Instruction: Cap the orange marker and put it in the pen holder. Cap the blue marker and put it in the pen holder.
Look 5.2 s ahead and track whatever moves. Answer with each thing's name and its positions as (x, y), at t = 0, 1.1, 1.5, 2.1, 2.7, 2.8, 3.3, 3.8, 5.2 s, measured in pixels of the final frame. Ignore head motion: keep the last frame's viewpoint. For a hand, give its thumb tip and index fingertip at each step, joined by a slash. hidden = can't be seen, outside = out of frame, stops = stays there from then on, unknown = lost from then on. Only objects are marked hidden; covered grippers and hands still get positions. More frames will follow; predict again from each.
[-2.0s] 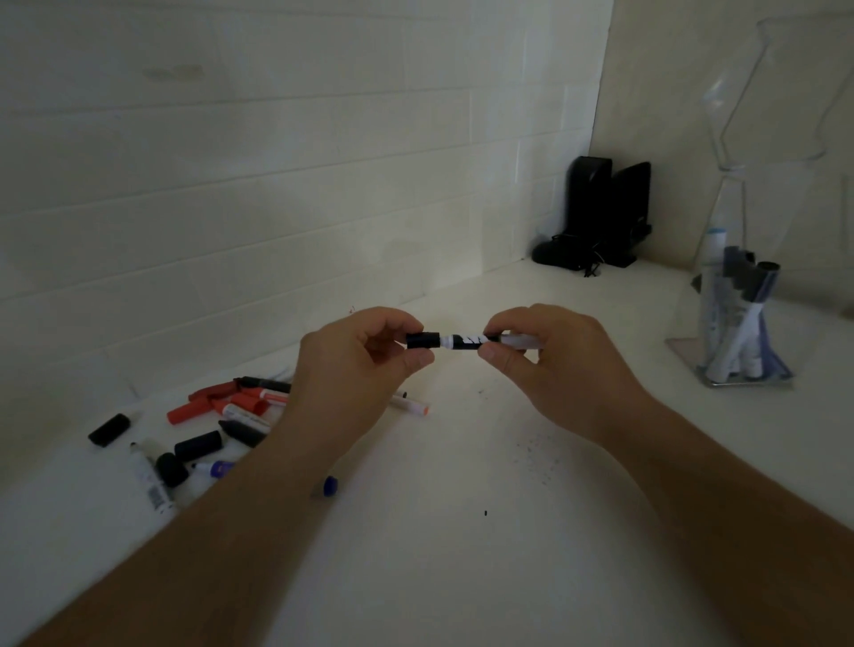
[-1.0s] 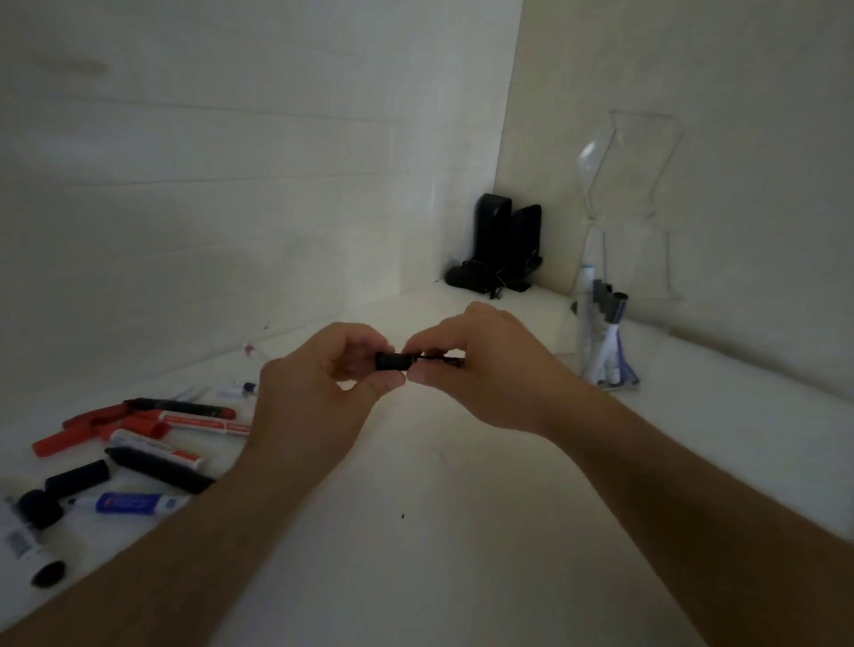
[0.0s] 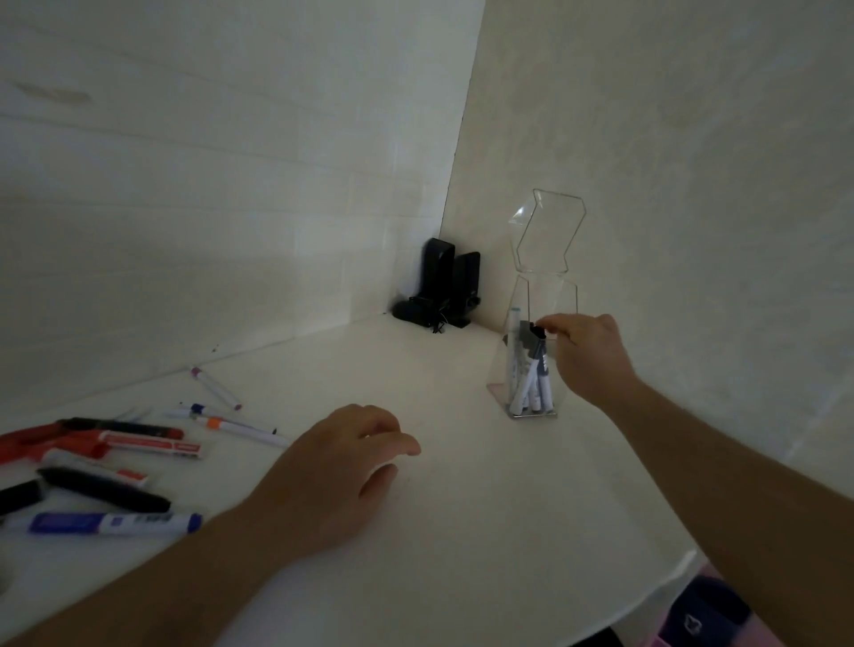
thin white marker with orange band: (240, 431) (278, 448) (326, 391) (344, 366) (343, 375) (343, 375) (322, 382) (422, 369) (531, 375)
small white cap: hidden hidden hidden (282, 359) (289, 371) (293, 374) (296, 378) (391, 365) (542, 346)
left hand: (384, 473)/(414, 449) (188, 398)/(180, 411) (208, 368)/(208, 370) (269, 360)/(273, 355) (273, 371)/(278, 361) (277, 376)/(282, 367) (286, 372)/(292, 376) (339, 395)/(378, 362) (156, 372)/(181, 359)
right hand: (576, 332)/(541, 326) (307, 459)/(315, 431) (332, 393)/(336, 400) (331, 363)/(337, 372) (322, 373)/(330, 380) (321, 373)/(329, 379) (317, 375)/(322, 386) (406, 366)/(391, 360) (281, 406)/(296, 397)

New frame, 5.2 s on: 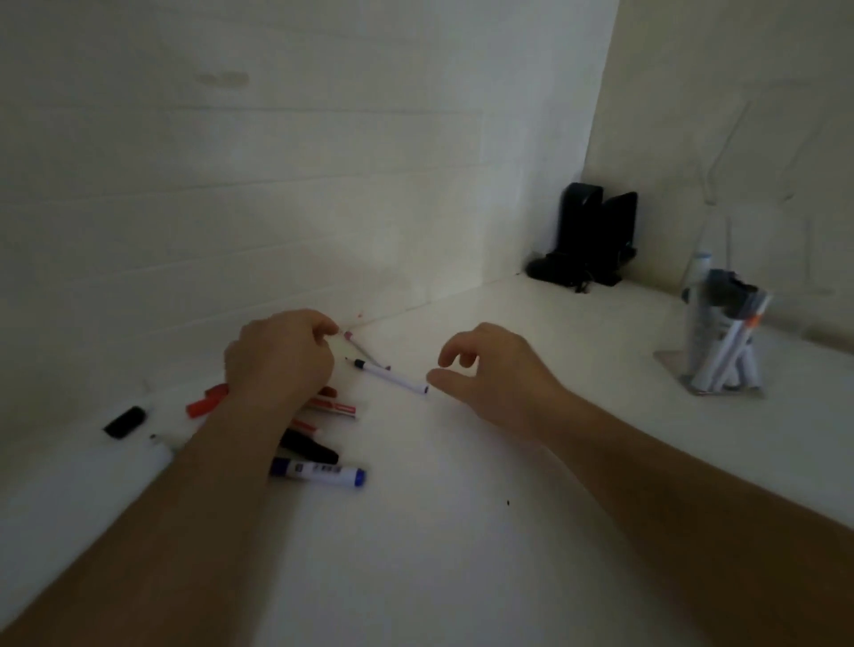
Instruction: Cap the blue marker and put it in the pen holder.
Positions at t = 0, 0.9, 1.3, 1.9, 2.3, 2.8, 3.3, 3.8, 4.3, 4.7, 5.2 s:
thin white marker with blue band: (390, 376) (440, 364) (450, 358) (463, 331) (465, 333) (476, 324) (475, 331) (480, 336) (451, 340) (699, 174) (786, 293)
small white cap: hidden hidden hidden (370, 315) (372, 318) (392, 317) (411, 328) (424, 338) (435, 347) (656, 167) (772, 246)
left hand: (317, 336)/(335, 324) (314, 369)/(300, 361) (328, 366)/(326, 363) (368, 312)/(373, 305) (373, 320)/(377, 308) (380, 316)/(403, 316) (394, 321)/(412, 318) (412, 321)/(424, 335) (432, 340)/(435, 346) (507, 377)/(503, 338) (520, 408)/(525, 380)
right hand: (427, 370)/(440, 362) (443, 367)/(445, 378) (450, 362)/(451, 372) (462, 338)/(448, 333) (462, 340)/(448, 334) (454, 330)/(460, 331) (454, 336)/(459, 336) (456, 338)/(455, 346) (447, 347)/(434, 351) (670, 191)/(665, 171) (772, 270)/(769, 237)

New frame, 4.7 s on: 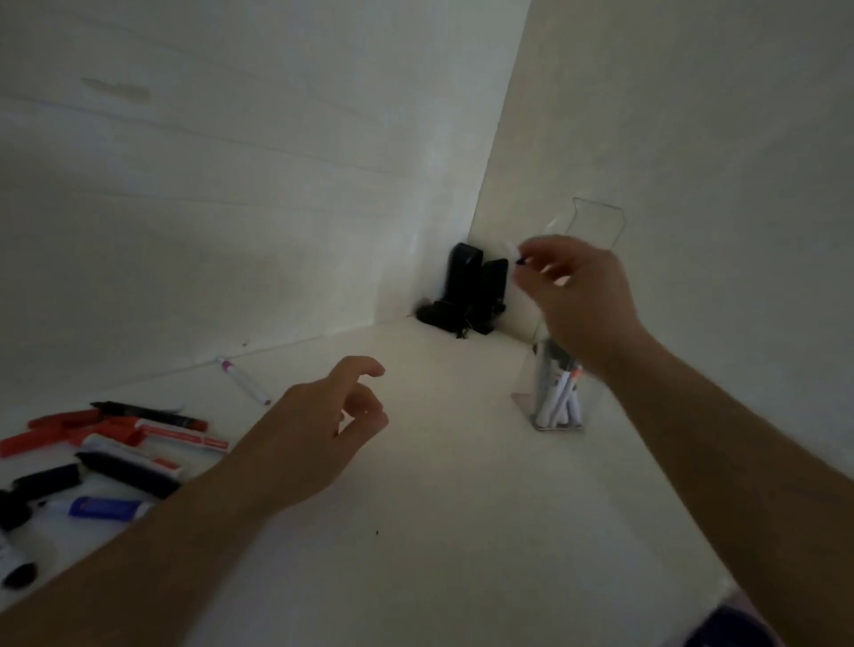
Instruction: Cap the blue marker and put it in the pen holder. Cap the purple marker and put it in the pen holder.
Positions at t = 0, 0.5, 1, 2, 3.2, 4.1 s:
thin white marker with blue band: (528, 267) (584, 352) hidden hidden hidden hidden
thin white marker with purple band: (244, 382) (244, 382) (244, 382) (320, 373) (362, 394) (366, 389)
small white cap: (511, 251) (588, 317) hidden hidden hidden hidden
small white cap: hidden hidden hidden hidden (278, 366) (319, 381)
left hand: (387, 412)/(387, 376) (397, 441)/(404, 415) (391, 452)/(393, 447) (173, 400)/(151, 396) (268, 364)/(293, 371) (310, 379)/(318, 377)
right hand: (519, 270)/(516, 254) (588, 335)/(586, 310) (569, 330)/(554, 294) (334, 383)/(337, 386) (355, 385)/(355, 404) (357, 385)/(363, 394)

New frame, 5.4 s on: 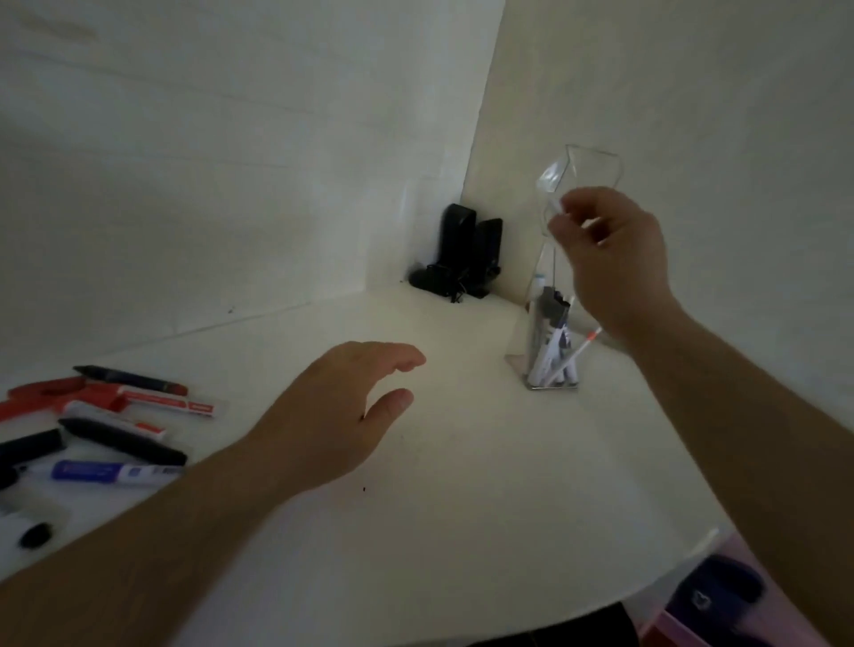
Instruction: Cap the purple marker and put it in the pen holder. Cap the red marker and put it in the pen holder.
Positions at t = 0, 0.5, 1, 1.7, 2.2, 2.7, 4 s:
thin white marker with purple band: (567, 227) (558, 349) stops
red and white marker: (160, 400) (160, 400) (160, 400) (154, 398) (205, 372) (289, 364) (310, 359)
red marker cap: (93, 398) (93, 398) (93, 398) (93, 398) (102, 398) (165, 332) (269, 354)
left hand: (402, 392)/(421, 357) (392, 406)/(410, 376) (384, 402)/(400, 383) (40, 353)/(69, 346) (110, 385)/(111, 382) (167, 328)/(173, 339) (266, 352)/(271, 349)
right hand: (558, 218)/(559, 210) (586, 296)/(574, 293) (523, 307)/(515, 272) (165, 406)/(174, 390) (236, 380)/(230, 362) (314, 372)/(288, 362) (296, 350)/(294, 353)

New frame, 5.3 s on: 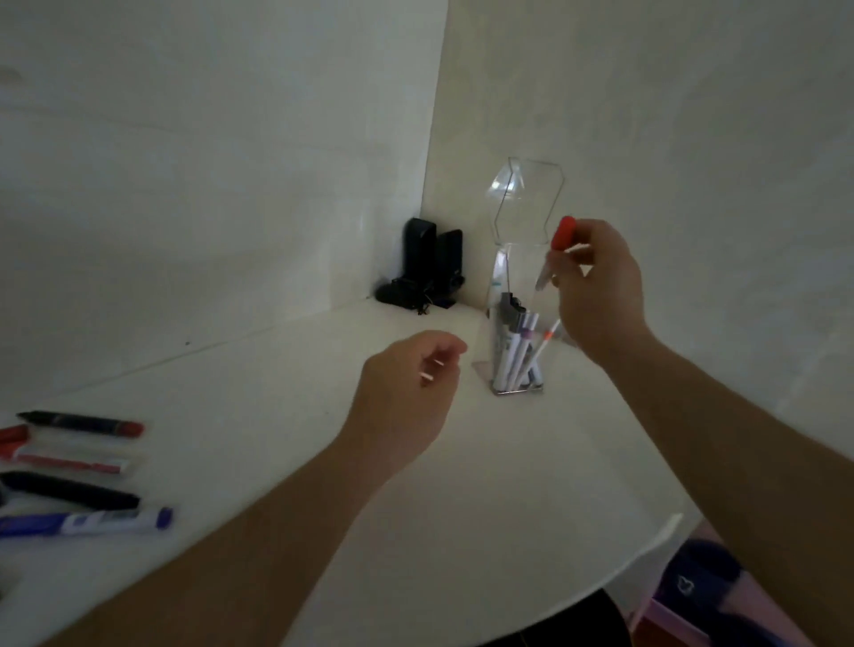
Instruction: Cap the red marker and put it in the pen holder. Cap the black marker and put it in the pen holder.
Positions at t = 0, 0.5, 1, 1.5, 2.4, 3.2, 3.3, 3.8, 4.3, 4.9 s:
red and white marker: (552, 260) (534, 335) (526, 340) stops
black marker with red end: (81, 423) (81, 423) (81, 423) (46, 422) (288, 364) (341, 379) (341, 378) (336, 380) (331, 373) (461, 307)
red marker cap: (564, 232) (539, 312) (531, 317) stops
dark red marker cap: (13, 434) (13, 434) (13, 434) (1, 437) (169, 347) (281, 380) (280, 380) (303, 380) (300, 371) (457, 271)
left hand: (451, 360)/(466, 347) (470, 408)/(484, 390) (267, 355)/(281, 350) (13, 428)/(9, 425) (172, 349)/(176, 332) (277, 386)/(290, 368) (275, 387)/(290, 369) (299, 372)/(304, 388) (294, 354)/(295, 371) (364, 397)/(386, 379)
right hand: (557, 251)/(558, 235) (556, 305)/(534, 300) (387, 350)/(377, 304) (63, 418)/(96, 393) (289, 358)/(289, 370) (322, 383)/(324, 380) (323, 382)/(323, 379) (309, 386)/(308, 381) (303, 377)/(295, 372) (454, 289)/(452, 273)

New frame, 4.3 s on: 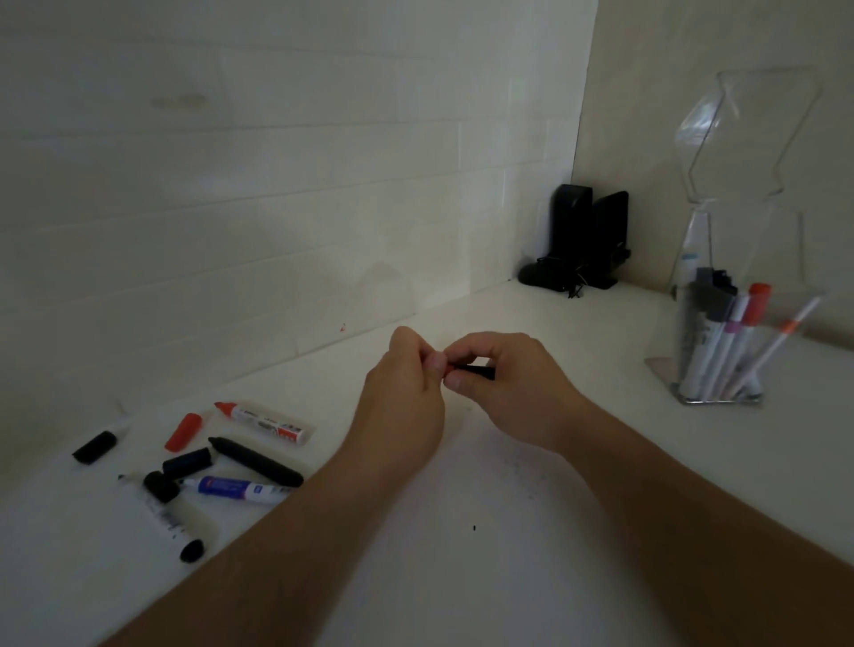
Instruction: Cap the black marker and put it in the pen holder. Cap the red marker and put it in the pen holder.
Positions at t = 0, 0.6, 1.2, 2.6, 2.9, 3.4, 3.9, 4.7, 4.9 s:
black marker with red end: (474, 372) (640, 290) (767, 317) hidden hidden (755, 349) stops
red and white marker: (262, 422) (262, 422) (262, 422) (269, 402) (381, 352) (463, 358) (451, 369) (431, 389) (437, 379)
dark red marker cap: (440, 367) (643, 242) (799, 265) hidden hidden (778, 312) stops
red marker cap: (183, 432) (183, 432) hidden hidden hidden (376, 347) (409, 370) (410, 384) (413, 379)
left hand: (434, 347)/(435, 366) (511, 399)/(539, 381) (677, 419)/(696, 372) (203, 420)/(179, 445) (259, 358)/(261, 365) (373, 343)/(386, 336) (415, 362)/(424, 365) (419, 374)/(417, 389) (436, 373)/(428, 379)
right hand: (443, 372)/(435, 366) (633, 268)/(630, 246) (802, 269)/(790, 247) (265, 404)/(284, 392) (382, 350)/(385, 358) (457, 360)/(451, 356) (440, 374)/(432, 368) (423, 389)/(429, 395) (431, 389)/(425, 370)

